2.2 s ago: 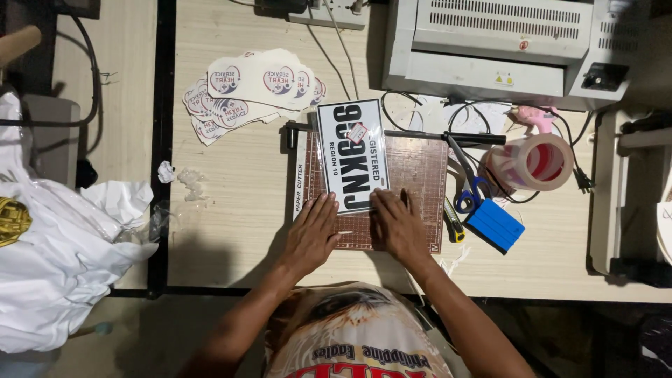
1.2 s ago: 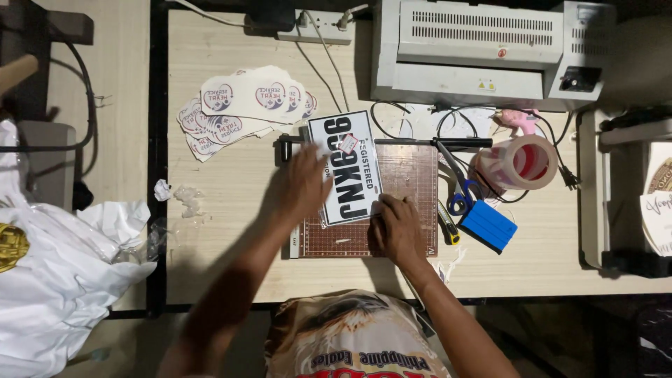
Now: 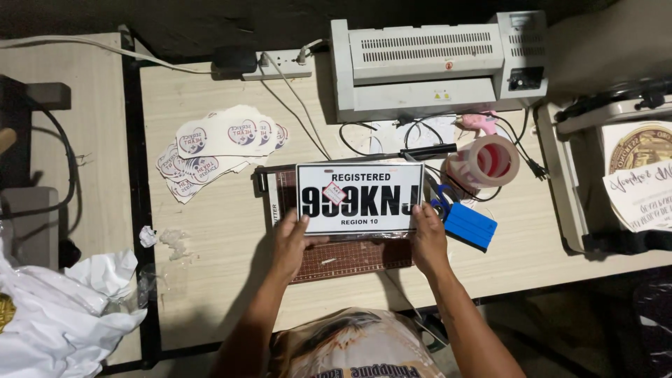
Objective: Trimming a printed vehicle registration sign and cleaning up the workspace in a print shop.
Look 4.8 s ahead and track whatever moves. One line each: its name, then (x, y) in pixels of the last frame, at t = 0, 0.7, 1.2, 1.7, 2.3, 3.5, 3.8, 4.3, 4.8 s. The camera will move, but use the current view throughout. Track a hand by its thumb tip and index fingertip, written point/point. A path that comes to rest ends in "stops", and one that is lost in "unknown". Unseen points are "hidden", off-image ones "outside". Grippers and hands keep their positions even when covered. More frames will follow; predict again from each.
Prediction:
white printed registration sign: (360, 198) (373, 196) (452, 175) (539, 194) (528, 92) (507, 41) stops
blue-handled scissors: (439, 193) (439, 193) (439, 193) (439, 193) (439, 193) (439, 193) (416, 174) (449, 190) (517, 270)
blue plastic squeegee: (469, 226) (469, 226) (469, 226) (469, 226) (469, 226) (469, 226) (469, 226) (469, 226) (464, 268)
left hand: (304, 215)/(312, 208) (321, 213)/(331, 211) (342, 228)/(342, 224) (337, 229)/(336, 223) (341, 234)/(339, 227) (344, 238)/(341, 224) (345, 239)/(342, 227) (341, 241)/(340, 229) (346, 233)/(343, 228)
right hand: (418, 205)/(407, 203) (437, 215)/(429, 207) (508, 228)/(500, 217) (541, 257)/(540, 252) (542, 149)/(539, 137) (467, 177)/(464, 177) (420, 197)/(433, 175) (452, 205)/(455, 196) (470, 264)/(470, 237)

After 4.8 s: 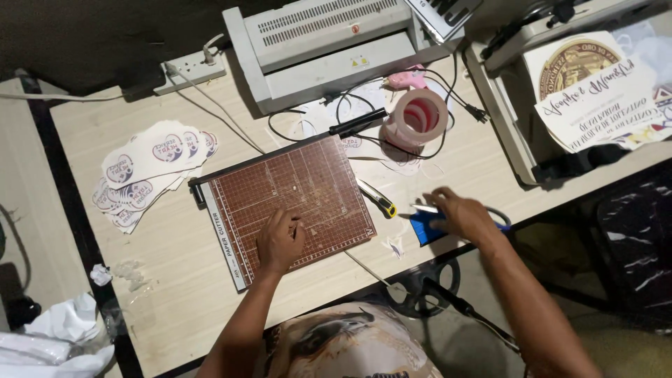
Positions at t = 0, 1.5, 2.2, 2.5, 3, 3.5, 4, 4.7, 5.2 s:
stack of clear tape rolls: (416, 121) (408, 132) (328, 125) (36, 199) outside outside outside stops
blue-handled scissors: (478, 216) (434, 142) (391, 125) (164, 161) (49, 147) (22, 155) (37, 157) outside outside
blue plastic squeegee: (426, 227) (418, 155) (364, 147) (179, 174) (36, 174) (31, 178) (38, 137) (22, 144) outside
yellow and black utility knife: (377, 198) (288, 215) (188, 251) (63, 250) outside outside outside outside outside
left hand: (301, 223)/(298, 219) (294, 225)/(293, 214) (203, 259)/(201, 242) (91, 259)/(77, 241) (8, 268)/outside outside outside outside outside
right hand: (431, 222)/(425, 195) (425, 156)/(428, 131) (385, 145)/(389, 115) (197, 169)/(177, 140) (39, 166)/(19, 151) (39, 172)/(16, 159) (40, 127)/(53, 125) (21, 125)/(27, 122) (15, 143)/(6, 135)

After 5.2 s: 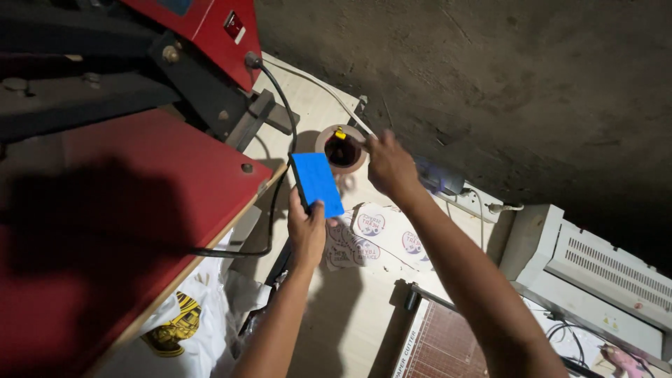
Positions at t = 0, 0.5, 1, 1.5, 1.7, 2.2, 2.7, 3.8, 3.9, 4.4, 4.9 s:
blue-handled scissors: (420, 168) (365, 139) stops
blue plastic squeegee: (317, 184) (309, 186) (327, 152) (345, 129) (343, 140) (334, 135) (336, 129) (349, 128) (340, 129) stops
left hand: (321, 200)/(308, 183) (304, 197)/(291, 177) (317, 161)/(311, 144) (338, 122)/(343, 112) (332, 125)/(337, 115) (309, 132)/(312, 122) (315, 136)/(309, 116) (339, 170)/(341, 157) (364, 196)/(368, 182) (418, 291)/(426, 268) (435, 297)/(425, 266)
right hand: (372, 157)/(368, 144) (331, 165)/(327, 153) (387, 150)/(384, 144) (384, 187)/(380, 183) (386, 202)/(380, 198) (373, 186)/(380, 166) (368, 124)/(368, 107) (367, 143)/(380, 116) (348, 195)/(350, 183) (418, 327)/(417, 312) (465, 365)/(468, 363)

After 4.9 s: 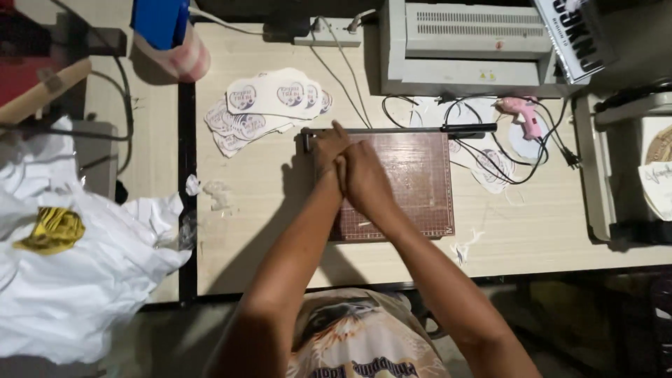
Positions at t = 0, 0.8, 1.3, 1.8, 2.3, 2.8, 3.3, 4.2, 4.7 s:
crumpled paper and plastic film wad: (193, 186) (193, 186) (193, 186) (181, 201) (158, 197) (163, 191) (225, 196) (205, 208) (209, 204)
left hand: (352, 145)/(331, 123) (297, 159)/(293, 143) (214, 214)/(172, 190) (193, 212)/(160, 200) (179, 216)/(156, 206) (168, 215)/(165, 205) (160, 189)/(152, 198) (197, 218)/(213, 205) (160, 236)/(210, 208)
right hand: (340, 160)/(344, 158) (269, 244)/(270, 234) (230, 232)/(212, 195) (208, 199)/(195, 189) (175, 205)/(156, 187) (181, 219)/(163, 204) (237, 219)/(227, 207) (195, 232)/(175, 173) (187, 208)/(201, 202)

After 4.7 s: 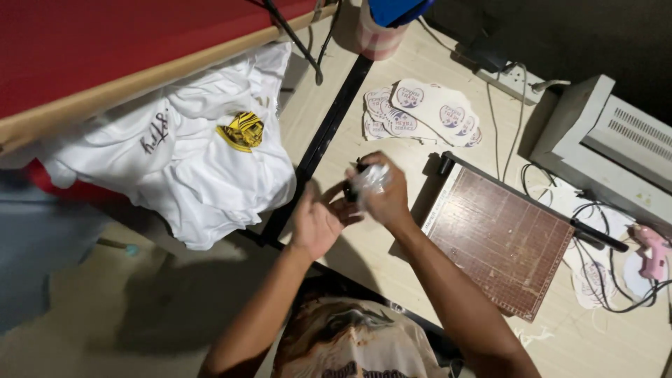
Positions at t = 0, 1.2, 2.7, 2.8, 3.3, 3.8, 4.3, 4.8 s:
crumpled paper and plastic film wad: (369, 181) (308, 222) (296, 213) (303, 210) (319, 177) (317, 121) (326, 132) (429, 175)
left hand: (307, 181)/(356, 181) (318, 202)/(328, 194) (312, 215)/(322, 212) (310, 206)/(322, 203) (320, 181)/(331, 177) (323, 129)/(313, 118) (305, 135)/(296, 114) (372, 159)/(365, 134)
right hand: (348, 173)/(357, 173) (292, 250)/(320, 177) (351, 165)/(352, 162) (339, 169)/(338, 163) (326, 181)/(328, 162) (367, 228)/(377, 207) (418, 264)/(424, 247) (490, 324)/(486, 320)

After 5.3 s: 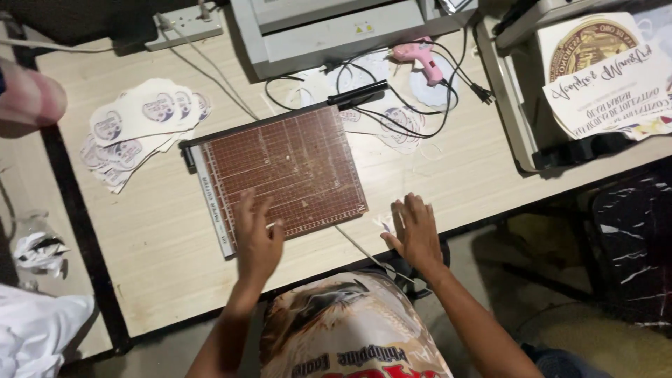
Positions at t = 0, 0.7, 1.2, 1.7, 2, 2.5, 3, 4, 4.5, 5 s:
small white paper trimmings: (385, 222) (386, 178) (372, 192) (370, 192) (376, 193) (382, 190) (387, 187) (383, 181) (380, 180) (393, 183)
left hand: (277, 218)/(268, 196) (323, 208)/(318, 185) (323, 207)/(319, 183) (318, 208)/(315, 183) (315, 206)/(311, 184) (320, 209)/(315, 187) (316, 211)/(313, 188) (350, 205)/(353, 184) (364, 193)/(364, 178) (352, 182)/(357, 175)
right hand: (383, 235)/(400, 201) (395, 181)/(420, 159) (366, 191)/(376, 169) (369, 201)/(369, 183) (381, 194)/(376, 184) (359, 206)/(382, 171) (396, 185)/(394, 173) (387, 198)/(398, 164) (377, 195)/(376, 179) (389, 184)/(391, 181)

